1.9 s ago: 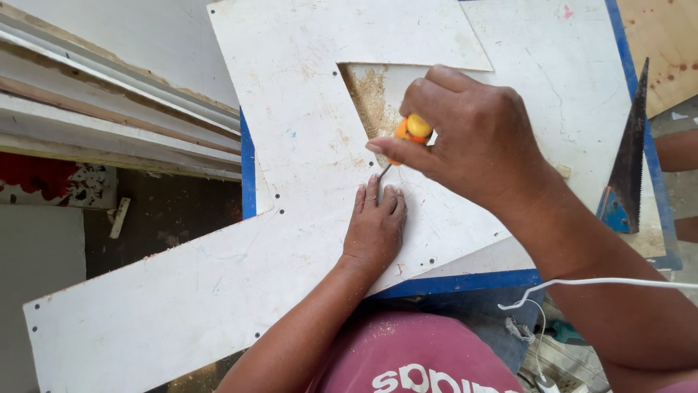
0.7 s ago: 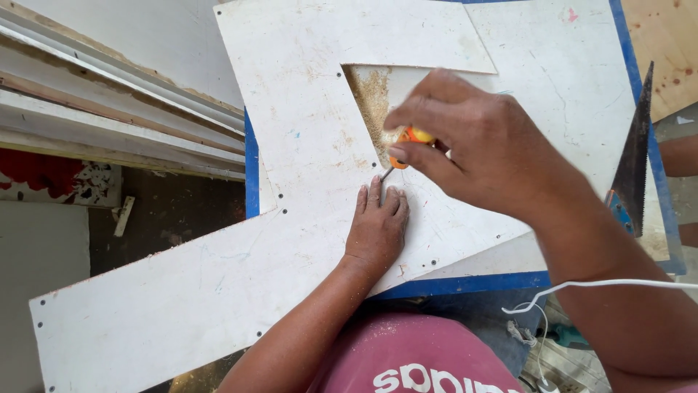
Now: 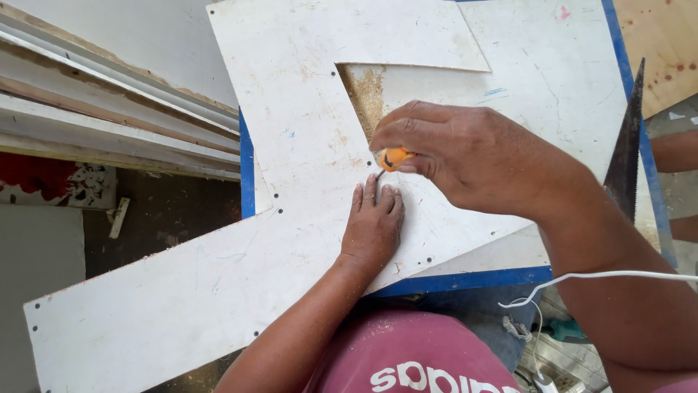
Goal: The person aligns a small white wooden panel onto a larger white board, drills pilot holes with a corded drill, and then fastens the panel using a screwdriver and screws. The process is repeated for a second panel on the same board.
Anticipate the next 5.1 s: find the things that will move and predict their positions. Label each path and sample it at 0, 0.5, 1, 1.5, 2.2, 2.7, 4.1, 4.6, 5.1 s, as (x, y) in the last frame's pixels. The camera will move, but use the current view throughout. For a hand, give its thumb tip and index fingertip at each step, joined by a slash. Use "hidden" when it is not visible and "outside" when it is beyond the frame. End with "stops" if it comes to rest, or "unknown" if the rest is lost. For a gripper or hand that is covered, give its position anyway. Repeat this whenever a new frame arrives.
orange-handled screwdriver: (393, 158) (389, 160) (407, 144) (407, 142) (399, 141) hidden (392, 139) (391, 129) (400, 146)
left hand: (389, 210)/(397, 191) (389, 213)/(398, 191) (391, 212)/(399, 191) (395, 187)/(371, 163) (409, 141)/(388, 148) (416, 149)/(400, 156) (432, 180)/(428, 149) (420, 181)/(392, 172) (408, 147)/(396, 157)
right hand: (410, 159)/(375, 147) (397, 175)/(356, 149) (392, 158)/(385, 115) (390, 144)/(430, 127) (385, 59)/(371, 66) (372, 80)/(354, 87) (362, 140)/(324, 136) (340, 136)/(322, 123) (353, 150)/(335, 144)

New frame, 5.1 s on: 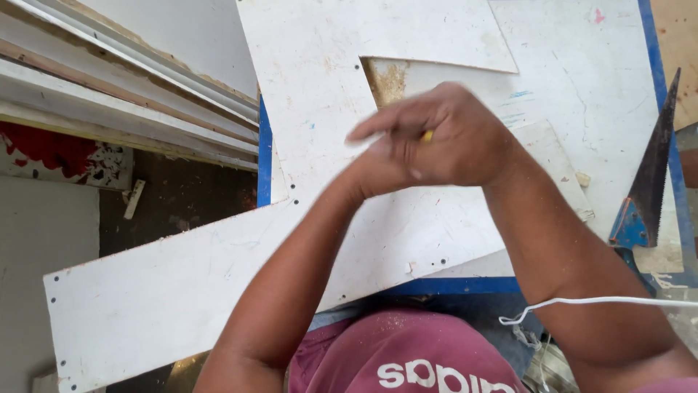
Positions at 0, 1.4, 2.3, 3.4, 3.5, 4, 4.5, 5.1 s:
orange-handled screwdriver: (421, 142) (413, 151) hidden hidden hidden hidden (428, 110) (432, 112)
left hand: (427, 144)/(414, 153) (408, 155)/(400, 163) (431, 141)/(421, 152) (426, 135)/(423, 131) (419, 152)/(407, 160) (432, 163)/(427, 173) (418, 138)/(416, 150) (427, 150)/(412, 161)
right hand: (375, 143)/(356, 136) (374, 174)/(347, 152) (401, 101)/(375, 95) (427, 55)/(403, 54) (396, 73)/(371, 74) (421, 75)/(397, 68) (420, 57)/(401, 54) (426, 58)/(405, 58)

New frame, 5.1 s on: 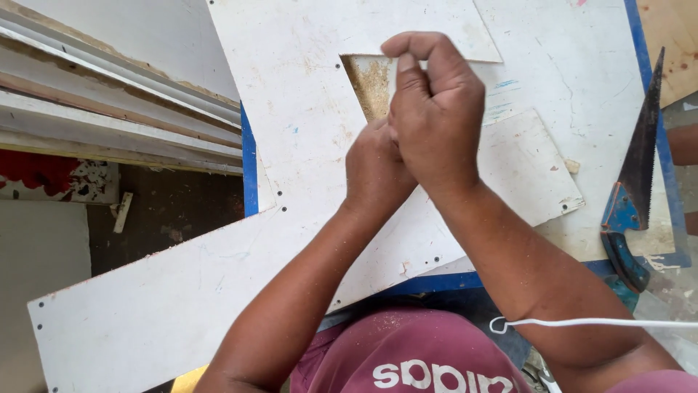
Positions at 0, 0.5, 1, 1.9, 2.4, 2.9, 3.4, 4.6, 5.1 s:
orange-handled screwdriver: (417, 109) (421, 111) (411, 113) (395, 117) (396, 127) (398, 136) hidden hidden (398, 145)
left hand: (416, 148)/(401, 160) (413, 139)/(399, 147) (409, 138)/(390, 149) (404, 134)/(407, 142) (412, 151)/(387, 150) (410, 153)/(396, 154) (365, 170)/(354, 165) (362, 198)/(356, 179) (364, 196)/(360, 172)
right hand: (406, 56)/(384, 57) (394, 72)/(373, 70) (351, 111)/(324, 101) (360, 79)/(340, 78) (358, 101)/(331, 92) (362, 178)/(313, 146) (368, 77)/(347, 78) (400, 70)/(379, 72) (364, 170)/(322, 153)

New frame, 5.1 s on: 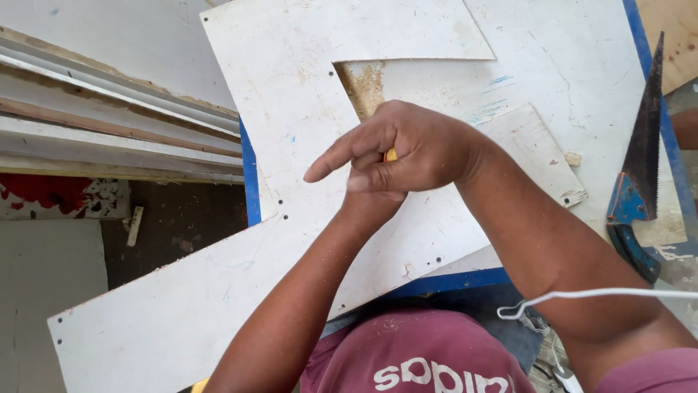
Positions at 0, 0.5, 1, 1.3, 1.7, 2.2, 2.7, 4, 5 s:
orange-handled screwdriver: (390, 156) (396, 148) (402, 139) (405, 140) (410, 142) (656, 146) (642, 227) (583, 168) (583, 168)
left hand: (363, 205)/(358, 180) (368, 213)/(366, 183) (370, 214)/(370, 177) (398, 189)/(400, 134) (401, 199)/(409, 137) (399, 209)/(362, 167) (431, 163)/(413, 128) (427, 165)/(414, 163) (489, 136)/(486, 128)
right hand: (350, 190)/(309, 175) (400, 100)/(379, 100) (362, 160)/(333, 145) (369, 111)/(355, 115) (369, 153)/(371, 111) outside (630, 240)/(640, 219) (550, 104)/(551, 120) (531, 113)/(549, 121)

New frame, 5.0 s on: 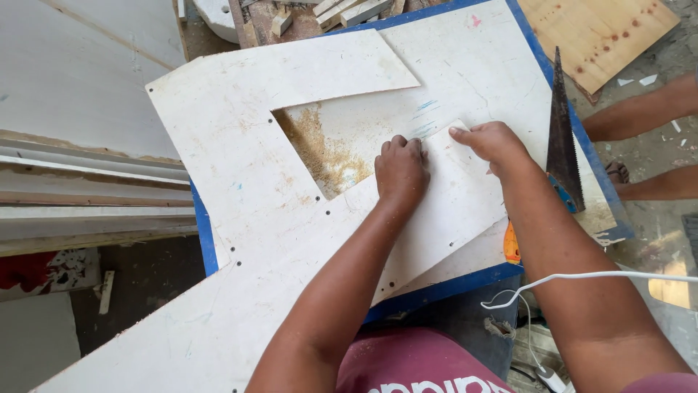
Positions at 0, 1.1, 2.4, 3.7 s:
left hand: (421, 153)/(418, 146) (416, 171)/(414, 158) (432, 147)/(432, 151) (436, 146)/(429, 155)
right hand: (452, 128)/(472, 132) (450, 146)/(451, 150) (451, 143)/(450, 130) (639, 213)/(645, 201)

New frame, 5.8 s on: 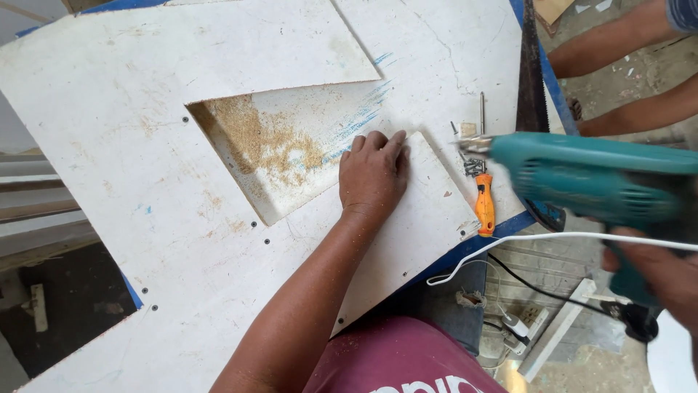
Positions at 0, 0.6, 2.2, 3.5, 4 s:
teal corded drill: (605, 186) (522, 136) (465, 94) (666, 259) (582, 260)
left hand: (403, 152)/(400, 140) (399, 153)/(398, 147) (410, 165)/(396, 150) (408, 166)/(396, 159) (410, 165)/(396, 157)
right hand: (593, 223)/(615, 184) (551, 175)/(574, 95) (505, 130)/(486, 55) (697, 261)/(679, 249) (578, 265)/(571, 266)

